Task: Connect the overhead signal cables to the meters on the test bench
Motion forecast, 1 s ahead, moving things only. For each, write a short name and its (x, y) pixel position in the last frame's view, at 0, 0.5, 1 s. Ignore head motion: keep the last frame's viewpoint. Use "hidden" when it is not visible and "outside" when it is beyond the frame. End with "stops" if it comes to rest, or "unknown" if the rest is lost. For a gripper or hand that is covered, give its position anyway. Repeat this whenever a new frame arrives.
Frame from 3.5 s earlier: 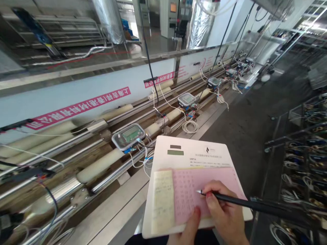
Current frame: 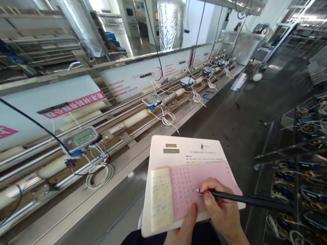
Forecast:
white clipboard with pink notepad: (190, 182) (185, 142) (182, 115)
black pen: (245, 199) (218, 141) (204, 110)

